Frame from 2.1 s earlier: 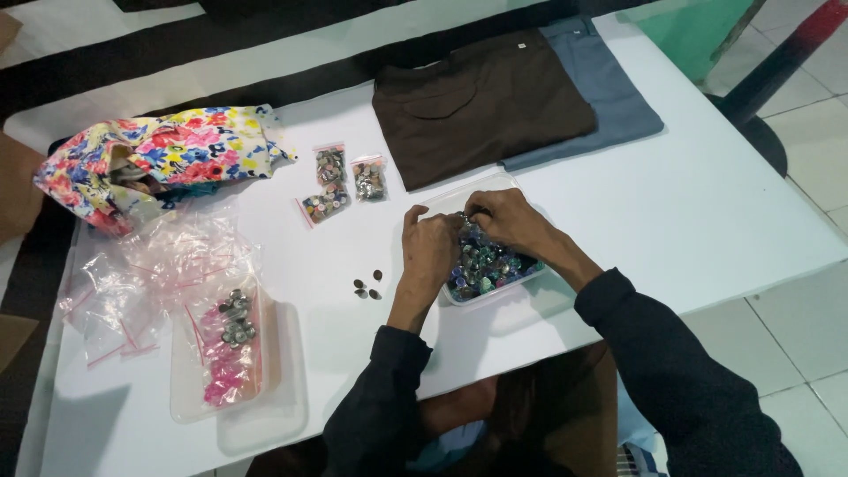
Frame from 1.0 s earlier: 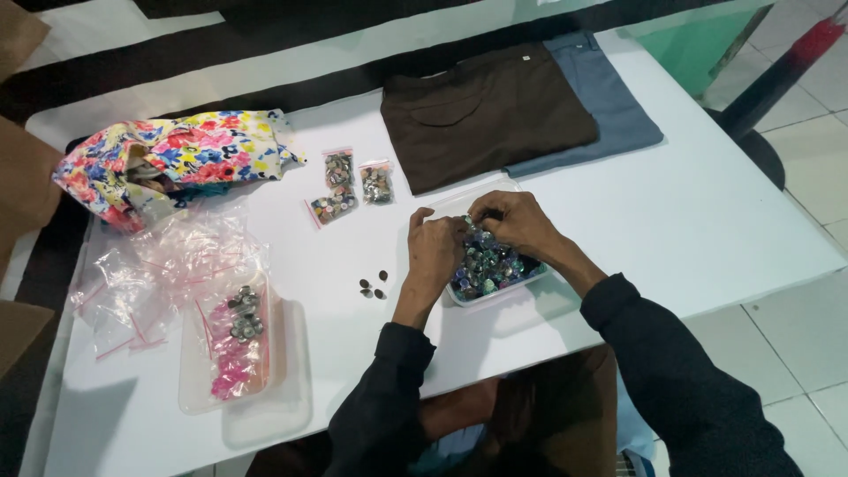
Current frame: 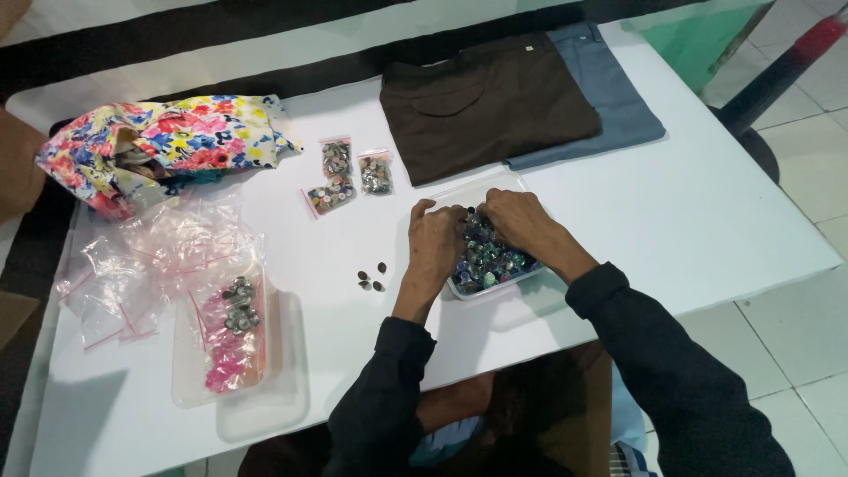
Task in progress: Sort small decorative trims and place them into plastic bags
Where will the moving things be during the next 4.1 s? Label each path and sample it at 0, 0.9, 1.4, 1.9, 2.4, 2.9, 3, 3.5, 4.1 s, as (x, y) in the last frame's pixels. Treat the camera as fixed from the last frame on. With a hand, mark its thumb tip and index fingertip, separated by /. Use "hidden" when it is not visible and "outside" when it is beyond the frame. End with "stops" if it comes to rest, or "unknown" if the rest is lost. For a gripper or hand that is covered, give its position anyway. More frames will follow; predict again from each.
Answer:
dark oval button: hidden hidden (471, 210) (440, 208) (380, 301) (381, 296) stops
left hand: (454, 226)/(465, 221) (456, 223)/(464, 223) (460, 213)/(466, 208) (431, 217)/(432, 207) (367, 308)/(368, 303) (375, 292)/(366, 282) (407, 281)/(404, 275) (475, 251)/(476, 249) (466, 250)/(477, 245)
right hand: (496, 216)/(492, 211) (485, 228)/(487, 221) (478, 210)/(474, 213) (442, 210)/(439, 209) (383, 300)/(387, 299) (404, 306)/(401, 295) (463, 269)/(452, 264) (509, 242)/(507, 233) (512, 218)/(497, 218)

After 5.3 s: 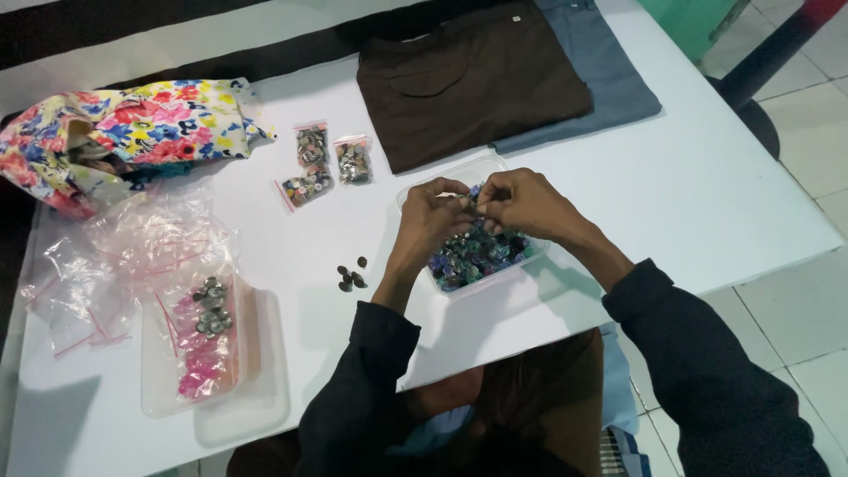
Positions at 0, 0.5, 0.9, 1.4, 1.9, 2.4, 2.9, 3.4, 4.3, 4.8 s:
dark oval button: (468, 201) (475, 207) (475, 209) (463, 205) (440, 204) (441, 208) (434, 210) (437, 209) (340, 295) (336, 302)
dark oval button with metal back: hidden hidden hidden hidden hidden hidden hidden (460, 203) (369, 291) (364, 291)
shiny metallic button: (480, 205) (482, 208) (481, 212) (476, 206) (452, 206) hidden hidden hidden hidden hidden
left hand: (467, 202)/(470, 192) (477, 211)/(478, 199) (478, 210)/(477, 197) (465, 208)/(464, 192) (437, 207)/(436, 193) (437, 213)/(440, 199) (432, 215)/(435, 201) (433, 213)/(435, 201) (334, 298)/(334, 286) (340, 310)/(332, 290)
right hand: (482, 212)/(481, 212) (488, 207)/(479, 199) (486, 215)/(478, 203) (474, 222)/(469, 191) (445, 222)/(441, 197) (473, 216)/(462, 205) (477, 218)/(472, 212) (457, 216)/(453, 195) (360, 304)/(359, 287) (362, 304)/(363, 282)

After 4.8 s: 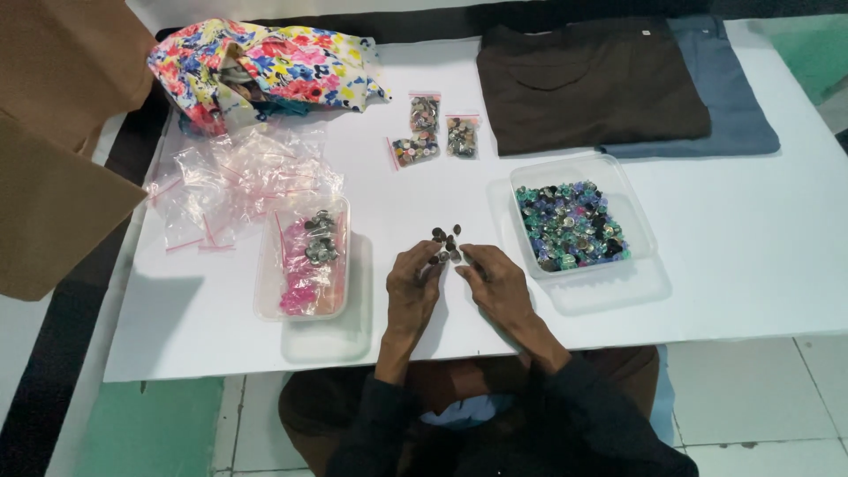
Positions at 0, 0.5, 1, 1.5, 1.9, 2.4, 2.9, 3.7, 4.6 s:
left hand: (441, 266)/(440, 246) (438, 263)/(439, 246) (438, 263)/(433, 249) (559, 227)/(569, 223) (553, 211)/(550, 212) (548, 201)/(557, 201) (568, 208)/(577, 190) (550, 191)/(557, 189) (562, 196)/(574, 190)
right hand: (459, 267)/(463, 247) (457, 263)/(459, 250) (458, 271)/(459, 256) (615, 210)/(601, 204) (592, 222)/(595, 211) (599, 200)/(576, 199) (579, 205)/(573, 202) (571, 209)/(563, 197) (586, 202)/(580, 179)

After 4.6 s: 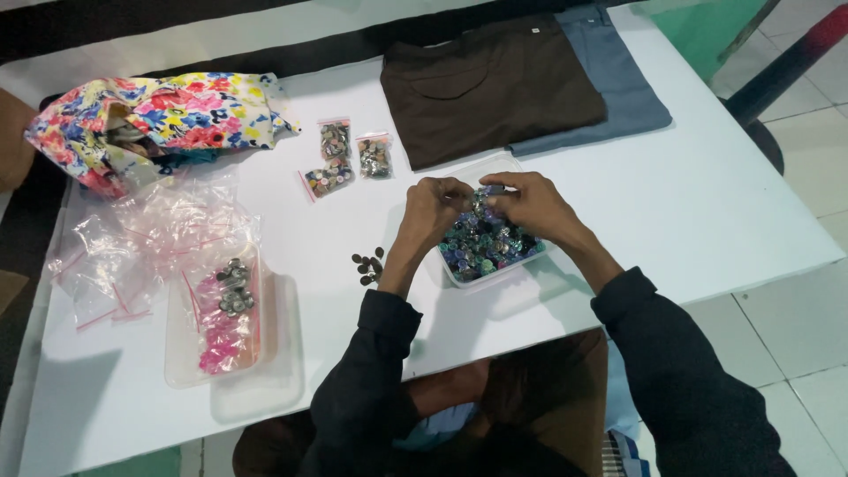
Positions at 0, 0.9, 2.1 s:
left hand: (466, 202)/(477, 195) (447, 230)/(459, 224) (439, 210)/(451, 192)
right hand: (488, 205)/(480, 183) (500, 218)/(489, 203) (484, 236)/(469, 234)

